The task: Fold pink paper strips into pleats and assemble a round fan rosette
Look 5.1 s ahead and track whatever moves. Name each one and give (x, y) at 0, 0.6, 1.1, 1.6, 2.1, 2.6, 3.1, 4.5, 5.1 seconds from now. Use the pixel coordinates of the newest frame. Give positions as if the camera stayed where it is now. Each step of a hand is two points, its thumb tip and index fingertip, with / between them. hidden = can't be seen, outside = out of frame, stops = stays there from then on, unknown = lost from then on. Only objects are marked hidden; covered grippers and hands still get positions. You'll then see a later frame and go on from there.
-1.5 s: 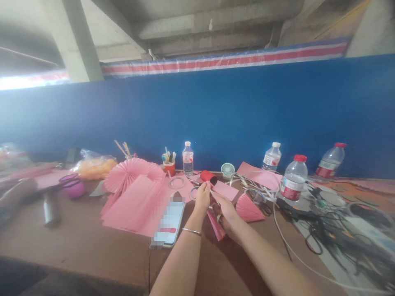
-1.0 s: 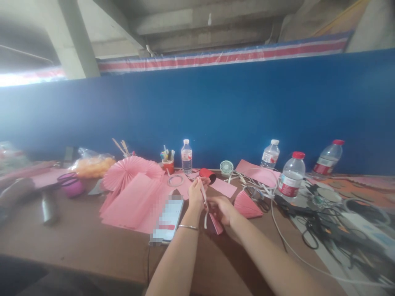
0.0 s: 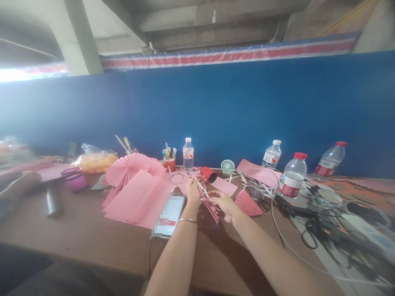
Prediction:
pleated pink paper strip: (209, 205) (206, 198) (205, 198) (205, 197) (206, 196) (207, 198) (207, 192) (204, 187) (204, 186)
left hand: (198, 176)/(201, 176) (195, 176)/(197, 176) (195, 175)/(198, 176) (196, 175)/(199, 176) (197, 175)/(201, 175) (208, 182)/(206, 181) (209, 188)/(206, 189) (203, 180)/(203, 181) (203, 177)/(204, 179)
right hand: (207, 199)/(208, 195) (208, 196)/(210, 202) (207, 200)/(210, 208) (207, 200)/(210, 208) (207, 198)/(211, 206) (210, 200)/(212, 206) (209, 197)/(211, 204) (208, 195)/(211, 205) (207, 198)/(212, 207)

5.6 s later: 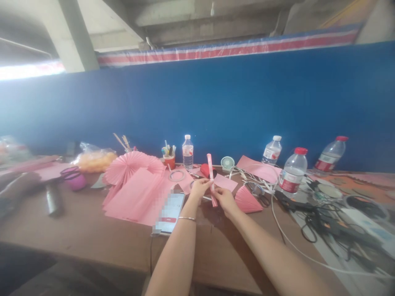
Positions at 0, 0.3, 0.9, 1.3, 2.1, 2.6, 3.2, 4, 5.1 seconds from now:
pleated pink paper strip: (212, 180) (211, 181) (218, 183) (228, 182) (223, 194) (223, 198) stops
white tape roll: hidden hidden (195, 186) (195, 186) (208, 178) (210, 182) (215, 179) (209, 178) (213, 182)
left hand: (215, 184)/(213, 183) (215, 188)/(212, 184) (218, 187)/(218, 187) (209, 183)/(211, 186) (204, 183)/(207, 181) (211, 183)/(213, 179) (216, 186)/(208, 172) (216, 187)/(207, 168) (215, 190)/(210, 171)
right hand: (211, 190)/(211, 195) (211, 191)/(211, 197) (219, 184)/(218, 189) (225, 183)/(222, 186) (221, 188)/(223, 185) (218, 185)/(215, 184) (217, 187)/(213, 182) (218, 189)/(211, 184) (218, 186)/(213, 185)

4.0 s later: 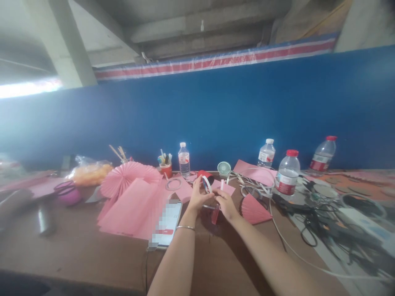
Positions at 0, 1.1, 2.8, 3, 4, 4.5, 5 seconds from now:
pleated pink paper strip: (218, 204) (217, 205) hidden (215, 212) stops
white tape roll: (206, 186) (209, 189) (219, 192) (220, 190) (216, 190) (212, 197) (214, 194)
left hand: (213, 194)/(204, 176) (212, 198)/(206, 178) (218, 200)/(218, 200) (219, 199)/(221, 200) (212, 191)/(214, 194) (209, 197)/(214, 196) (211, 197)/(214, 198)

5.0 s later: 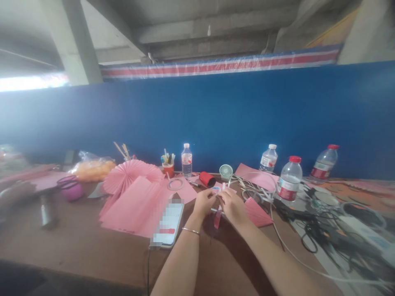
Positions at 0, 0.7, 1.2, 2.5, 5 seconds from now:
pleated pink paper strip: (218, 216) (218, 216) (218, 216) (220, 211) (218, 181)
white tape roll: (216, 195) (204, 190) (200, 197) stops
left hand: (213, 198)/(216, 199) (206, 190)/(208, 194) (212, 197)/(213, 196) (221, 209)/(219, 209) (214, 194)/(212, 190)
right hand: (221, 196)/(218, 197) (231, 193)/(228, 191) (229, 196)/(225, 185) (226, 199)/(225, 184) unknown

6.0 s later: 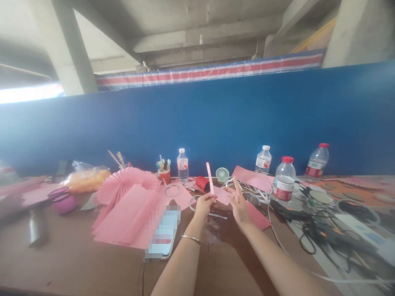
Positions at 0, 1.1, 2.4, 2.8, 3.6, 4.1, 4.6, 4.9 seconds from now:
pleated pink paper strip: (210, 183) (215, 181) (223, 180) (223, 180) (224, 181) (223, 179) (225, 179) (226, 178)
left hand: (215, 198)/(216, 197) (219, 198)/(218, 201) (224, 206)/(222, 192) (223, 206)/(222, 193) (223, 209)/(222, 193) (222, 203)/(221, 192) stops
right hand: (229, 194)/(235, 180) (234, 192)/(240, 184) (222, 197)/(224, 201) (221, 198)/(221, 200) (220, 201)/(220, 200) (222, 198)/(220, 199) (221, 199)/(222, 193) (223, 197)/(223, 198)

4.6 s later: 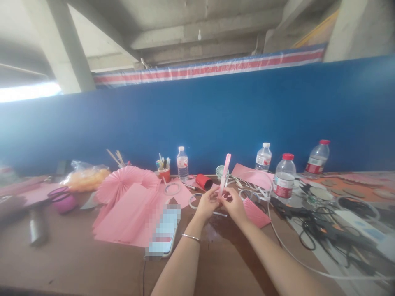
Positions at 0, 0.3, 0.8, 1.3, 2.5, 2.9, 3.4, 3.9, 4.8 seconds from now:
pleated pink paper strip: (225, 177) (226, 176) (228, 174) (221, 176) (213, 175) (216, 178) (225, 179) stops
left hand: (223, 203)/(220, 188) (224, 201)/(221, 189) (225, 200)/(222, 191) (219, 197)/(218, 193) (214, 194)/(214, 191) (216, 195)/(215, 191) (220, 197)/(219, 193) stops
right hand: (221, 197)/(221, 191) (223, 195)/(223, 196) (223, 194)/(224, 196) (221, 197)/(220, 198) (220, 201)/(215, 199) (225, 196)/(221, 192) (224, 197)/(220, 197) stops

